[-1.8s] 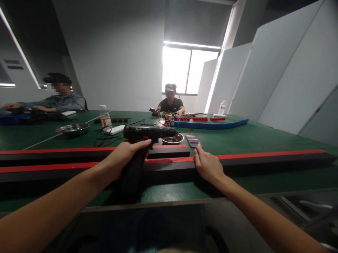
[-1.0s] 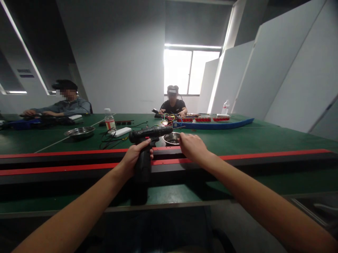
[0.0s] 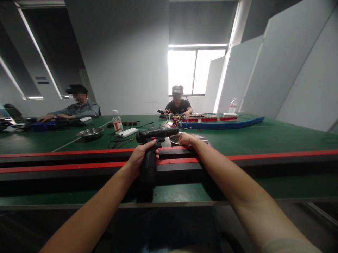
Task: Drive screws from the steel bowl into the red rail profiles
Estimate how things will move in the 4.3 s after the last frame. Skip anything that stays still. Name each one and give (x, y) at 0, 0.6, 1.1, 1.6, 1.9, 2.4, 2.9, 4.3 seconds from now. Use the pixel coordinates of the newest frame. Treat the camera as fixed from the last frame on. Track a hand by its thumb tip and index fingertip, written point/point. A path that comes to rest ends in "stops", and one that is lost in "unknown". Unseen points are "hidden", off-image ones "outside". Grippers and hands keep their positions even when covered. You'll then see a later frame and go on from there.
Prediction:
small dark screw: hidden (180, 131) (181, 124) stops
right hand: (176, 143)/(176, 142) (180, 133)/(180, 137) (181, 124)/(181, 124) (181, 122)/(181, 125) (182, 123)/(181, 126) (182, 124)/(183, 125) (181, 124)/(181, 125) (182, 125)/(187, 128)

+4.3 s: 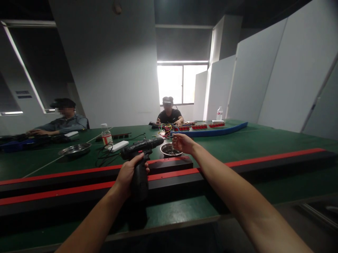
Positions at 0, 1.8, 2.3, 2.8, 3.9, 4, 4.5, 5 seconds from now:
black cordless drill: (140, 157) (128, 149) (116, 149) (122, 146) (133, 140) (126, 140) (150, 152) (144, 157)
small dark screw: (173, 134) (173, 138) (163, 176) (163, 176) (162, 177) (162, 177) hidden hidden
left hand: (144, 155)/(146, 161) (137, 149)/(136, 153) (109, 128)/(115, 129) unknown
right hand: (173, 136)/(178, 138) (171, 137)/(175, 142) (187, 167)/(187, 170) (189, 168)/(187, 165) (218, 162)/(218, 165) (216, 162)/(217, 164) (195, 165)/(195, 166) (176, 149)/(177, 151)

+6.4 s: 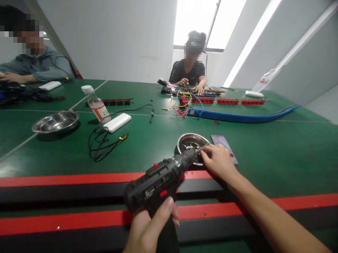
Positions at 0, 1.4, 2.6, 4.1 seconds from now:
black cordless drill: (157, 195) (168, 198) (171, 201) (170, 201)
small dark screw: hidden (189, 132) (202, 132) (208, 129)
left hand: (170, 195)/(176, 204) (176, 197)/(181, 196) (181, 202)/(184, 203) (180, 200)/(183, 201)
right hand: (203, 151)/(201, 152) (200, 148)/(199, 150) (219, 163)/(214, 161) (230, 155)/(224, 158)

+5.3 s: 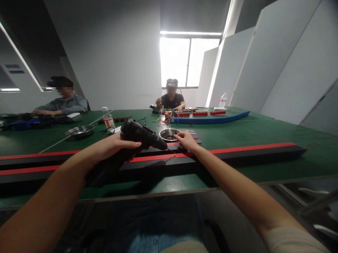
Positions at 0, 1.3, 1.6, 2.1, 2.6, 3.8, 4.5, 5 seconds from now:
black cordless drill: (132, 141) (166, 118) (170, 117) (171, 118) hidden (146, 143) stops
left hand: (141, 146)/(143, 145) (163, 121)/(158, 116) (163, 122)/(160, 118) (160, 123)/(159, 120) unknown
right hand: (173, 136)/(176, 140) (177, 150)/(177, 151) (177, 150)/(177, 151) (177, 150)/(178, 151) (219, 145)/(219, 149) (181, 148)/(182, 150) (172, 138)/(174, 139) (173, 141)/(165, 138)

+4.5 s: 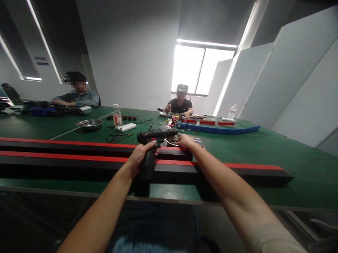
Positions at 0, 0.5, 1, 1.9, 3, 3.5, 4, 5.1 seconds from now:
black cordless drill: (153, 144) (153, 143) (154, 144) (153, 144) (148, 147) (147, 148) (147, 147) (142, 144)
small dark screw: hidden hidden hidden (181, 139) (189, 141) (191, 141) (190, 141) (188, 146)
left hand: (156, 143)/(159, 149) (157, 143)/(159, 148) (157, 143)/(159, 148) (157, 143)/(159, 148) (152, 148)/(153, 153) (152, 148)/(153, 154) (152, 148)/(152, 155) (151, 146)/(149, 150)
right hand: (177, 143)/(179, 144) (177, 145)/(170, 142) (178, 145)/(173, 143) (179, 141)/(181, 140) (188, 141)/(188, 147) (191, 140)/(193, 146) stops

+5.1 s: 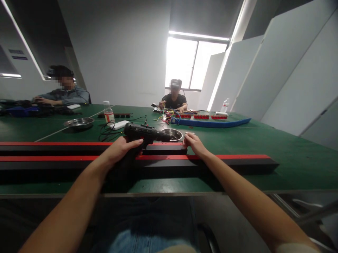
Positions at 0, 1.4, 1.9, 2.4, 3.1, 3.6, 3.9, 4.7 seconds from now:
black cordless drill: (135, 141) hidden (170, 115) (174, 115) (169, 118) (132, 133) (123, 138) (145, 140)
long black rail with red strip: (152, 165) (152, 165) (152, 165) (152, 165) (152, 165) (150, 166) (148, 165) (129, 168)
small dark screw: (182, 140) hidden (170, 158) (170, 159) (169, 159) (169, 159) hidden hidden
right hand: (183, 134)/(185, 142) (181, 138)/(183, 143) (181, 138)/(184, 144) (181, 138)/(183, 144) (189, 142)/(191, 148) (235, 150)/(234, 154) (232, 149)/(230, 153) (189, 144)/(190, 148)

